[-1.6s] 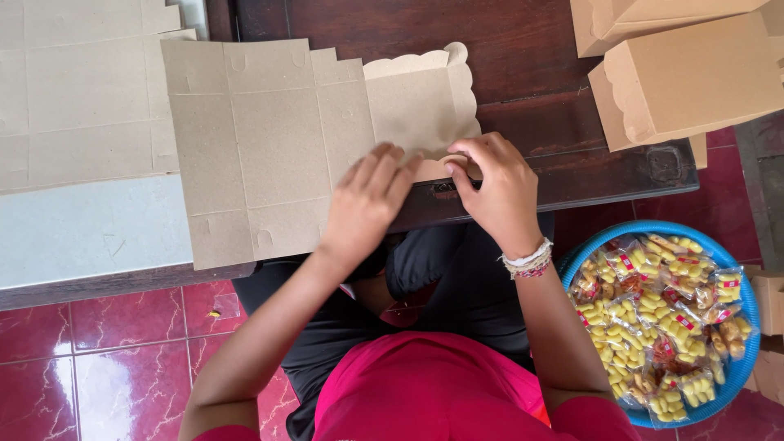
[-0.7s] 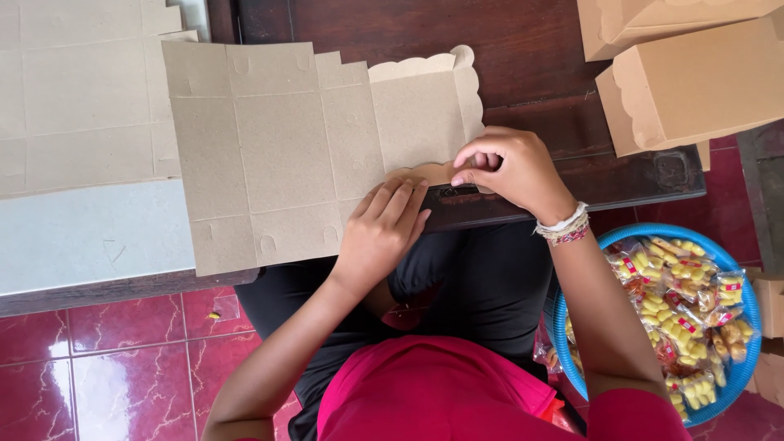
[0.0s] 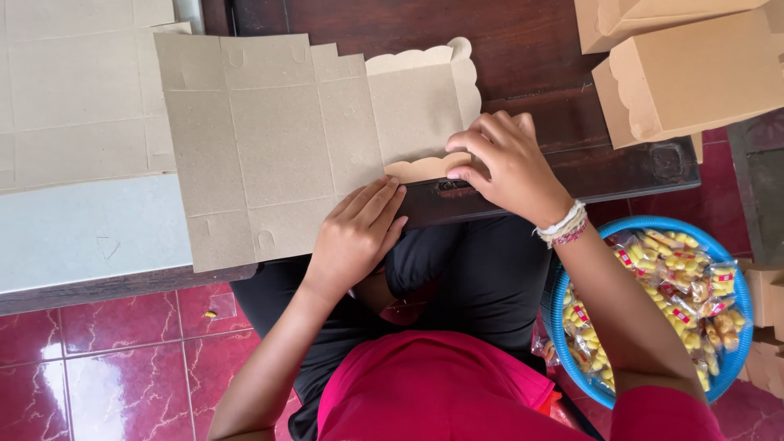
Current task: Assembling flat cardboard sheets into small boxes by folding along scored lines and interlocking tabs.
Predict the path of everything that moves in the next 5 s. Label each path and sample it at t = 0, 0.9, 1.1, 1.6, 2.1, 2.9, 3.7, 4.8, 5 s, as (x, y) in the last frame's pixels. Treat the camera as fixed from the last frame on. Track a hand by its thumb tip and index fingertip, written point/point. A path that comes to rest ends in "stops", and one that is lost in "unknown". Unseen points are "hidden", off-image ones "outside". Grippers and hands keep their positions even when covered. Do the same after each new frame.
brown cardboard box blank with scalloped flaps: (320, 143) (316, 141) (315, 141) (318, 143) (319, 145) (318, 145) (317, 141) (389, 175) (391, 188)
left hand: (404, 214)/(403, 191) (406, 219)/(401, 185) (406, 220)/(391, 180) (406, 222)/(391, 180) (406, 222)/(393, 181) (407, 221)/(393, 183) (407, 219)/(393, 177) (348, 226)/(383, 230) (334, 224)/(366, 240)
right hand: (451, 171)/(452, 146) (420, 183)/(425, 139) (411, 183)/(420, 137) (386, 186)/(391, 131) (398, 186)/(407, 132) (443, 173)/(461, 124) (453, 174)/(461, 127) (610, 198)/(581, 167) (501, 224)/(477, 183)

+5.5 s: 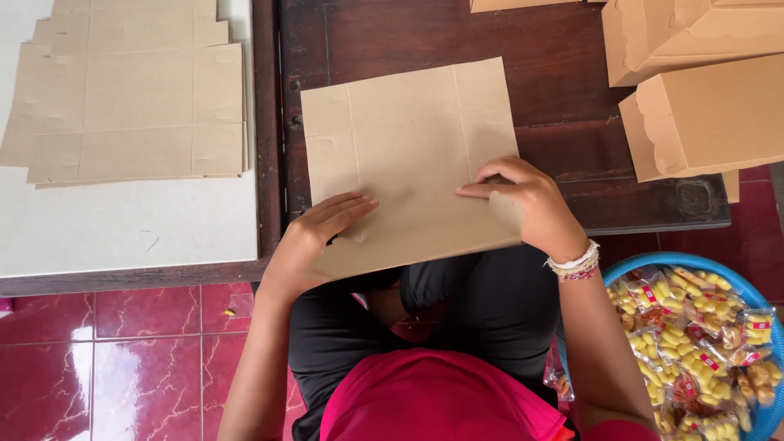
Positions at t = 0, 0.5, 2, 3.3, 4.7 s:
brown cardboard box blank with scalloped flaps: (413, 190) (415, 147) (400, 120) (406, 132) (403, 127)
left hand: (368, 241)/(375, 205) (363, 199)/(352, 181) (365, 185)/(341, 145) (366, 185)/(372, 165) (366, 184)/(356, 143)
right hand: (486, 193)/(463, 192) (473, 178)/(477, 182) (453, 131)/(466, 126) (457, 190)/(464, 165) (394, 194)/(397, 119)

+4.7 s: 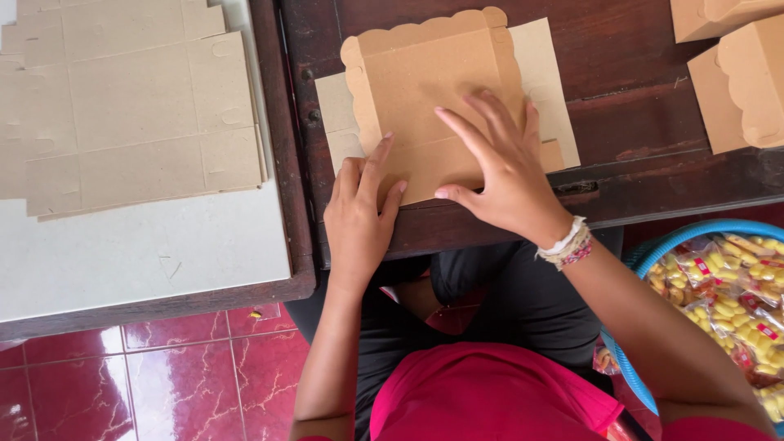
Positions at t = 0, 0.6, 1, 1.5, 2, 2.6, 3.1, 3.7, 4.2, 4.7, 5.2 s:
brown cardboard box blank with scalloped flaps: (441, 116) (443, 118) (449, 119) (447, 122) (443, 123) (441, 124) (468, 116) (486, 172) (465, 156) (461, 150) (460, 149)
left hand: (401, 183)/(389, 139) (383, 181)/(394, 149) (380, 184)/(400, 156) (379, 185)/(401, 160) (379, 185)/(402, 161) (380, 185)/(403, 169) (366, 180)/(388, 202) (388, 191)/(393, 163) (337, 291)/(305, 256) (431, 247)/(415, 218) (443, 246)/(421, 215)
right hand: (435, 193)/(436, 108) (394, 207)/(383, 122) (419, 198)/(436, 109) (458, 189)/(484, 98) (491, 181)/(519, 93) (520, 171)/(547, 104) (545, 184)/(581, 143) (504, 241)/(496, 255) (451, 239)/(442, 243) (453, 255)/(442, 235) (472, 248)/(462, 226)

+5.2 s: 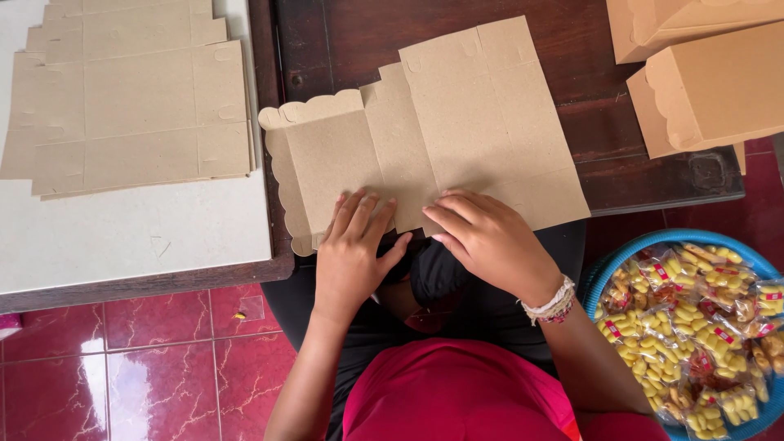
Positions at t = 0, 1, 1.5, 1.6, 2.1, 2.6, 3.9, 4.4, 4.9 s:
left hand: (412, 231)/(393, 202) (410, 214)/(394, 198) (405, 200)/(389, 185) (404, 198)/(389, 186) (398, 193)/(384, 190) (397, 193)/(390, 183) (416, 210)/(410, 195) (415, 206)/(405, 181) (413, 206)/(405, 185)
right hand: (437, 233)/(428, 213) (442, 201)/(436, 203) (438, 192)/(454, 185) (436, 189)/(453, 186) (448, 186)/(435, 196) (440, 194)/(432, 192) (430, 184)/(449, 181) (416, 189)/(449, 182) (417, 187)/(442, 185)

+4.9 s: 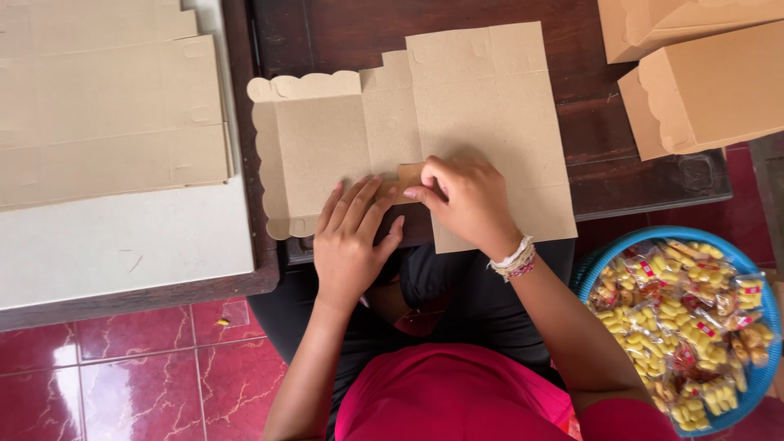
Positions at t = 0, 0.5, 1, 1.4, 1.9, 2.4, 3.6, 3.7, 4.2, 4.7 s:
left hand: (404, 212)/(395, 190) (403, 211)/(396, 187) (404, 210)/(396, 185) (403, 213)/(395, 189) (400, 213)/(398, 190) (396, 210)/(391, 188) (396, 210)/(388, 187) (394, 209)/(387, 186) (395, 210)/(380, 178) (394, 210)/(373, 182)
right hand: (407, 191)/(434, 189) (398, 198)/(434, 185) (392, 200)/(429, 184) (407, 184)/(428, 184) (416, 184)/(431, 182) (416, 194)/(426, 181) (393, 200)/(397, 170) (393, 201)/(389, 169) (377, 203)/(381, 167) (375, 206)/(378, 165)

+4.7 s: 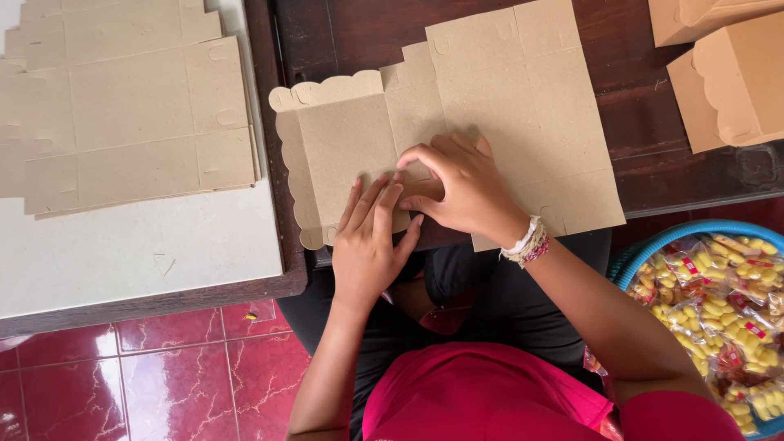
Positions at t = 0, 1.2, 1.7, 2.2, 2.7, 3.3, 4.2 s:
brown cardboard box blank with scalloped flaps: (447, 130) (452, 138) (453, 138) (449, 139) (451, 136) (464, 142) (450, 184)
left hand: (422, 212)/(400, 185) (418, 213)/(402, 184) (418, 211)/(407, 186) (415, 210)/(406, 183) (414, 209)/(406, 187) (428, 206)/(431, 175) (423, 347)/(356, 297)
right hand: (401, 207)/(404, 165) (406, 201)/(395, 164) (419, 204)/(413, 144) (428, 203)/(427, 143) (441, 195)/(441, 142) (555, 253)/(555, 205) (530, 324)/(516, 331)

